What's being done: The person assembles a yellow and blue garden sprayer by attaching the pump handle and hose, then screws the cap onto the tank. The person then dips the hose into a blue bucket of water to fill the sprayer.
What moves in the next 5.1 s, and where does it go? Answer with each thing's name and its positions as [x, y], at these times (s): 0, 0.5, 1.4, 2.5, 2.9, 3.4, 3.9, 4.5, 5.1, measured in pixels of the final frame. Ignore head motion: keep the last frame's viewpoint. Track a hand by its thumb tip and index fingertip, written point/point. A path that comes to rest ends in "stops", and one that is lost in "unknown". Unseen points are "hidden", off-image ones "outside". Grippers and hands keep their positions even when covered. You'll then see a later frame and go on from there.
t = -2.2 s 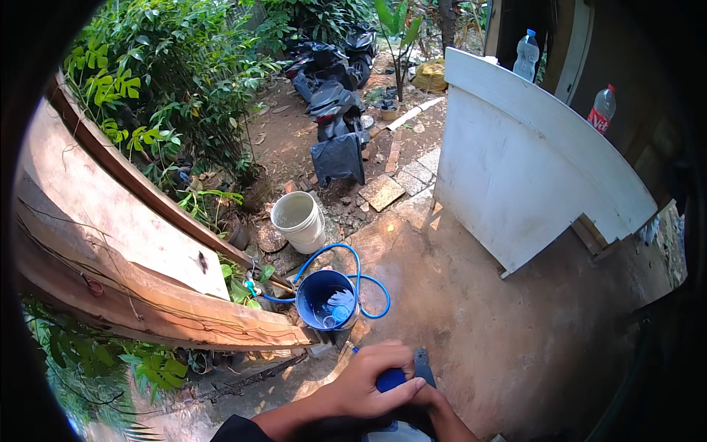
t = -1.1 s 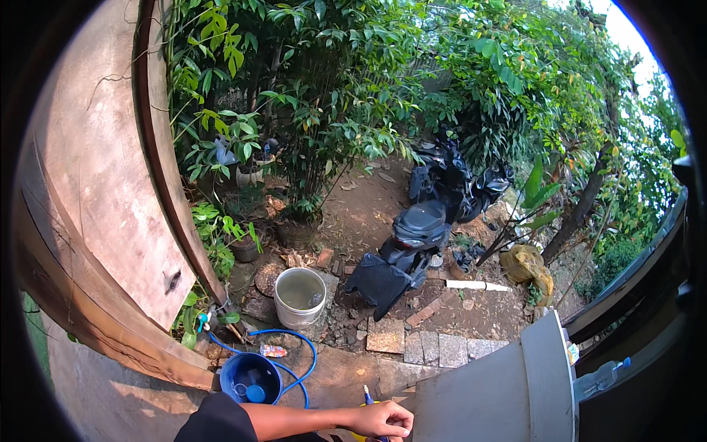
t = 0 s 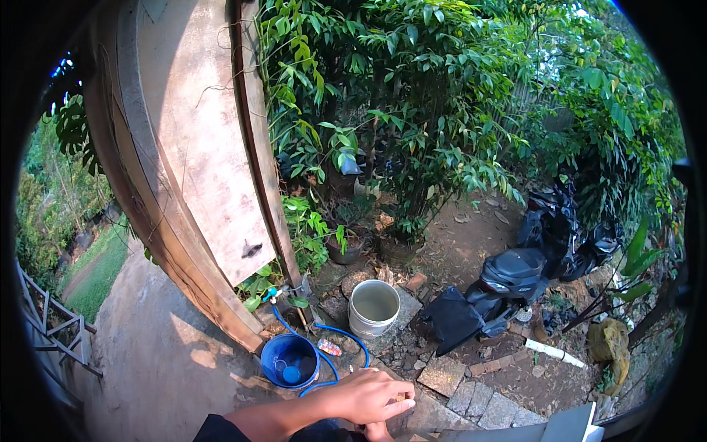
yellow and blue pump sprayer: [360, 420] [378, 367] [378, 334] [360, 309] [354, 301] [353, 303] [351, 301] [345, 300] [348, 290]
left hand: [410, 408]/[404, 400] [395, 380]/[395, 379] [409, 309]/[405, 309] [387, 285]/[386, 289] [379, 276]/[380, 282] [384, 279]/[382, 286] [381, 280]/[378, 285] [376, 284]/[372, 283] [408, 251]/[408, 244]
right hand: [367, 402]/[361, 410] [379, 401]/[381, 390] [389, 327]/[379, 334] [380, 294]/[373, 313] [374, 291]/[367, 309] [379, 295]/[368, 312] [377, 293]/[362, 309] [367, 295]/[348, 313] [347, 300]/[329, 318]

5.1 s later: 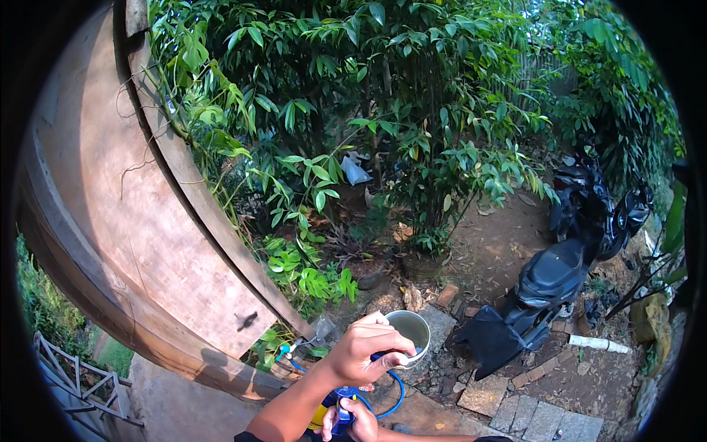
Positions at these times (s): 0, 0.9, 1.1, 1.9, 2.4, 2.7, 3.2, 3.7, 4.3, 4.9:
yellow and blue pump sprayer: [338, 407] [340, 413] [335, 412] [337, 387] [325, 395] [337, 399] [366, 390] [375, 376] stops
left hand: [409, 368]/[411, 352] [403, 380]/[393, 391] [416, 375]/[395, 383] [379, 343]/[379, 345] [373, 361]/[386, 357] [398, 378]/[409, 377] [417, 369]/[427, 372] [405, 344]/[414, 345] [407, 347]/[415, 346] [415, 350]/[422, 345]
right hand: [346, 399]/[328, 420] [355, 400]/[352, 418] [347, 397]/[344, 418] [321, 388]/[309, 408] [326, 391]/[309, 413] [347, 398]/[323, 412] [376, 387]/[350, 398] [395, 373]/[370, 384] [397, 373]/[369, 386] [406, 372]/[376, 388]

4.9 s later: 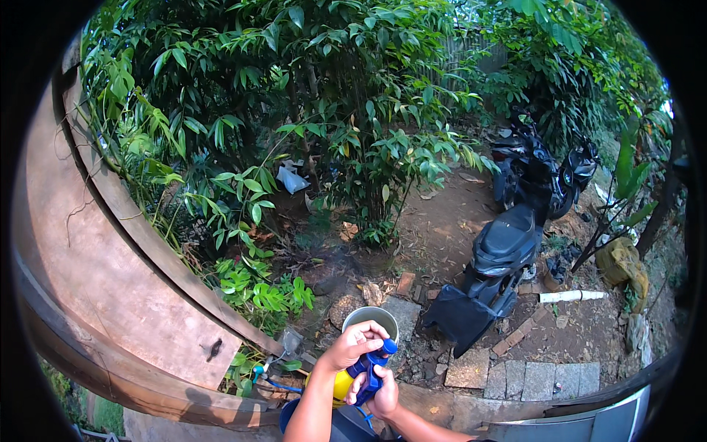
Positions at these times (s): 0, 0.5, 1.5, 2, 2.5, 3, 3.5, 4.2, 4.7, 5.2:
yellow and blue pump sprayer: [355, 378] [359, 381] [336, 394] [304, 402] [302, 402] [319, 411] [303, 406] [321, 397] stops
left hand: [381, 343]/[387, 336] [386, 346]/[392, 339] [372, 348]/[376, 330] [320, 377]/[314, 362] [307, 357]/[301, 343] [334, 378]/[329, 369] [305, 354]/[308, 340] [330, 378]/[322, 366] [340, 376]/[334, 362] [336, 378]/[332, 363]
right hand: [379, 367]/[354, 388] [384, 369]/[358, 391] [351, 383]/[341, 411] [320, 389]/[312, 404] [311, 401]/[308, 400] [336, 389]/[335, 416] [322, 397]/[324, 423] [328, 388]/[325, 397] [341, 387]/[336, 413] [340, 387]/[335, 412]

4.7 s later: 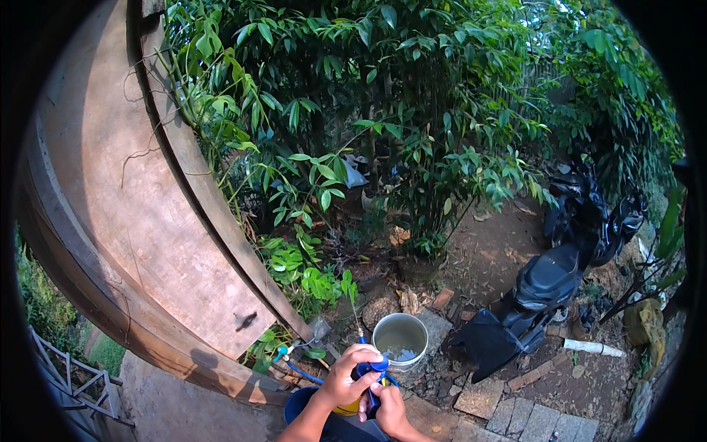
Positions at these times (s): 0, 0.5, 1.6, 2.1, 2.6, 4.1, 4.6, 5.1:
yellow and blue pump sprayer: [362, 393] [358, 392] [369, 391] [376, 395] [386, 399] [378, 398] [361, 398] [358, 399]
left hand: [377, 373]/[377, 359] [374, 375]/[374, 359] [384, 378]/[385, 362] [379, 402]/[382, 391] [379, 399]/[387, 398] [407, 383]/[416, 381] [390, 385]/[401, 380] [379, 385]/[390, 381]
right hand: [374, 384]/[361, 409] [373, 384]/[359, 407] [382, 388]/[368, 410] [375, 409]/[357, 431] [378, 411]/[359, 428] [395, 400]/[368, 410] [374, 398]/[348, 408] [371, 398]/[347, 410]

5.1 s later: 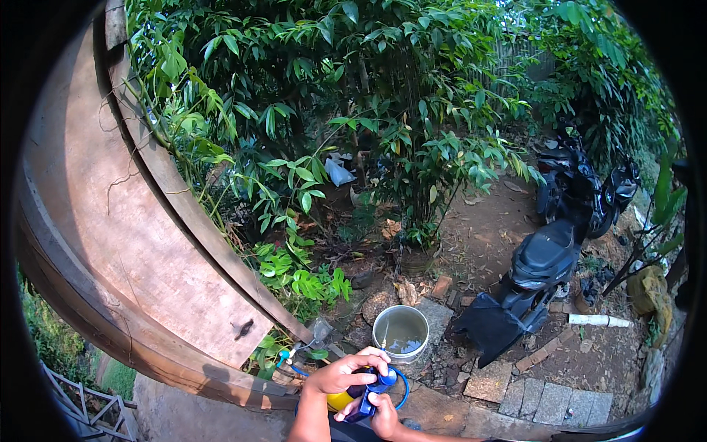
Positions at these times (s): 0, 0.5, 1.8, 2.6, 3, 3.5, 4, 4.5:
yellow and blue pump sprayer: [355, 396] [367, 390] [379, 377] [372, 382] [347, 389] [334, 394] [331, 394] [337, 396]
left hand: [373, 381]/[384, 375] [392, 373]/[402, 365] [412, 301]/[366, 321] [390, 339]/[374, 355] [381, 338]/[361, 354] [374, 314]/[362, 341] [365, 329]/[343, 349] [361, 341]/[354, 361]
right hand: [370, 394]/[347, 408] [387, 386]/[361, 403] [367, 374]/[361, 401] [350, 375]/[344, 387] [326, 395]/[337, 412] [330, 395]/[339, 413] [335, 384]/[343, 407] [348, 399]/[356, 377]

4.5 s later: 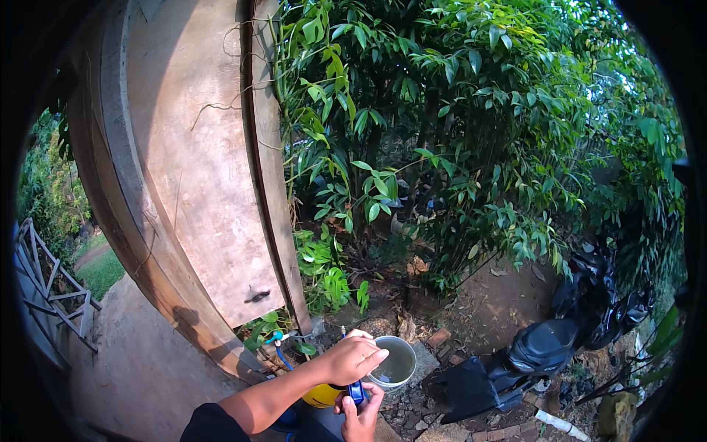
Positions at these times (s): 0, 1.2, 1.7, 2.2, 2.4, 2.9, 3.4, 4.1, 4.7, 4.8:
yellow and blue pump sprayer: [336, 392] [337, 398] [344, 394] [345, 394] [344, 395] [346, 395] [343, 394] [348, 386] stops
left hand: [388, 351]/[370, 366] [393, 358]/[368, 364] [400, 354]/[376, 361] [401, 354]/[377, 360] [399, 354]/[376, 361] [404, 356]/[378, 362] [395, 354]/[373, 358] [396, 349]/[373, 355] stops
right hand: [340, 399]/[356, 382] [333, 397]/[349, 399] [341, 394]/[356, 396] [341, 395]/[357, 397] [340, 395]/[356, 397] [344, 396]/[360, 397] [337, 397]/[359, 390] stops

